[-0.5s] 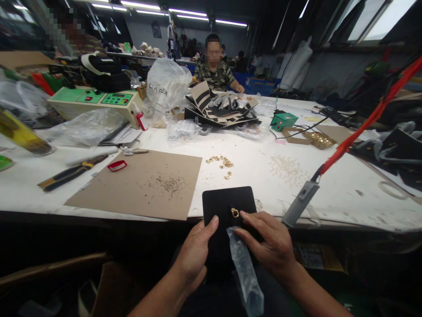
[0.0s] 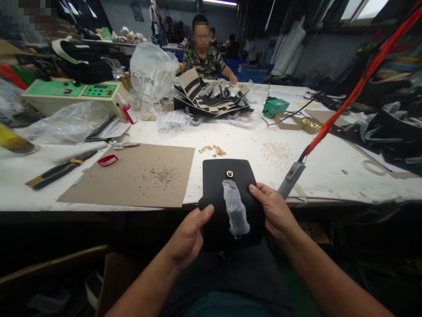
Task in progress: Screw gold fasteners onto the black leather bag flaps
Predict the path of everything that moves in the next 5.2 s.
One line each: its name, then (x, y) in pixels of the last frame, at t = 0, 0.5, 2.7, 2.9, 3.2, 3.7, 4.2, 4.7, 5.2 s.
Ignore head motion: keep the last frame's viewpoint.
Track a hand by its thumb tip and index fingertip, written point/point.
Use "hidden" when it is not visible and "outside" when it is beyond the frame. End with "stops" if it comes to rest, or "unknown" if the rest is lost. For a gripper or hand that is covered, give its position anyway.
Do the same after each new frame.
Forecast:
slim white-handled pointed tool: (130, 145) (130, 145) (130, 145) (130, 145) (130, 145) (130, 145) (130, 145) (120, 152) (123, 152)
right hand: (249, 187)/(247, 189) (249, 230)/(251, 224) (301, 184)/(296, 186) (242, 176)/(240, 177) (216, 145)/(217, 147) (188, 152)/(190, 150) (173, 158)/(175, 159) (124, 153)/(125, 152) (125, 152)/(125, 152)

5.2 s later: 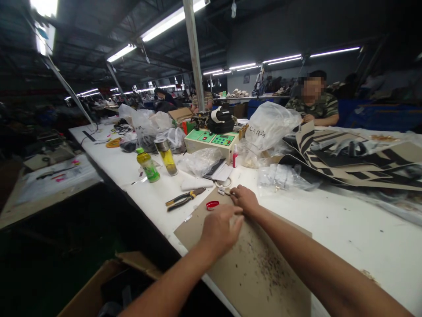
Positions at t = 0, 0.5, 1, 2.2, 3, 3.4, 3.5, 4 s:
slim white-handled pointed tool: (228, 192) (228, 191) (272, 188) (370, 248) (222, 200) (232, 204) (240, 209) (253, 231)
small gold fastener: hidden hidden hidden (278, 253) (232, 241) (233, 236) (234, 237) (236, 239)
left hand: (239, 217)/(241, 214) (225, 191)/(225, 184) (232, 181)/(233, 175) (299, 261)/(298, 257) (235, 244)/(232, 241) (233, 241)/(233, 237) (234, 242)/(234, 237) (237, 244)/(238, 241)
right hand: (232, 196)/(231, 195) (231, 195)/(231, 196) (279, 192)/(272, 190) (369, 247)/(356, 236) (216, 202)/(217, 203) (230, 201)/(230, 206) (239, 207)/(237, 211) (251, 227)/(252, 234)

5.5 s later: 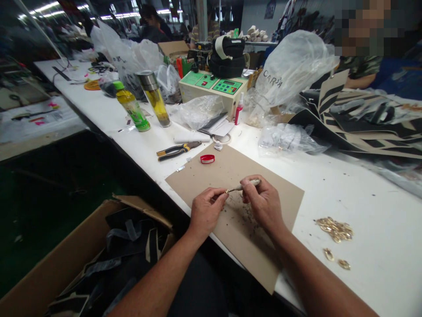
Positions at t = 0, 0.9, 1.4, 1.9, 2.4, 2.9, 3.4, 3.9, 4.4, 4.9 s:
slim white-handled pointed tool: (245, 185) outside (420, 236) (359, 245) (351, 243) (397, 237) (417, 238) (379, 241) (368, 242) (375, 243)
small gold fastener: (226, 191) (251, 186) stops
small gold fastener: (328, 254) (333, 248) (318, 233) (301, 232) (299, 232) (270, 206) (265, 198) stops
small gold fastener: (344, 264) (344, 264) (344, 264) (344, 264) (344, 264) (344, 264) (346, 255) (311, 228) (317, 230) (317, 231)
left hand: (227, 194)/(228, 193) (346, 257)/(337, 248) (327, 244)/(327, 240) (313, 241)/(309, 237) (312, 241)/(308, 235) (287, 219)/(280, 208) (361, 266)/(349, 261) (328, 228)/(314, 224) (336, 227)/(313, 221) (327, 227)/(312, 225)
right hand: (245, 180)/(244, 188) outside outside/(405, 231) (362, 241)/(352, 245) (353, 239)/(344, 242) (410, 232)/(391, 233) outside/(411, 234) (387, 235)/(369, 237) (372, 236)/(360, 239) (380, 239)/(367, 240)

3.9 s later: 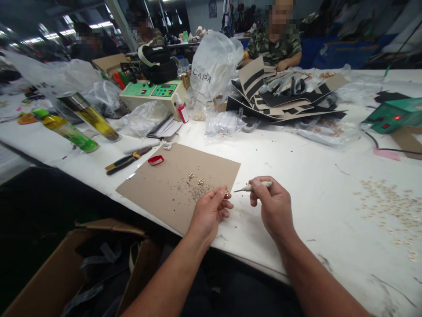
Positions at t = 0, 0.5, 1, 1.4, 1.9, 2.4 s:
slim white-handled pointed tool: (253, 187) (247, 189) (249, 189) (247, 190) (245, 188) (297, 171)
small gold fastener: (227, 194) (226, 193) (227, 195) (229, 195) (225, 193) (218, 169)
left hand: (228, 190)/(228, 190) (225, 186)/(226, 188) (227, 189)/(225, 191) (227, 189)/(225, 191) (223, 188)/(218, 189) (252, 184)/(247, 174)
right hand: (254, 181)/(251, 186) (246, 185)/(245, 190) (249, 185)/(247, 189) (246, 186)/(244, 190) (246, 184)/(243, 189) (304, 165)/(297, 169)

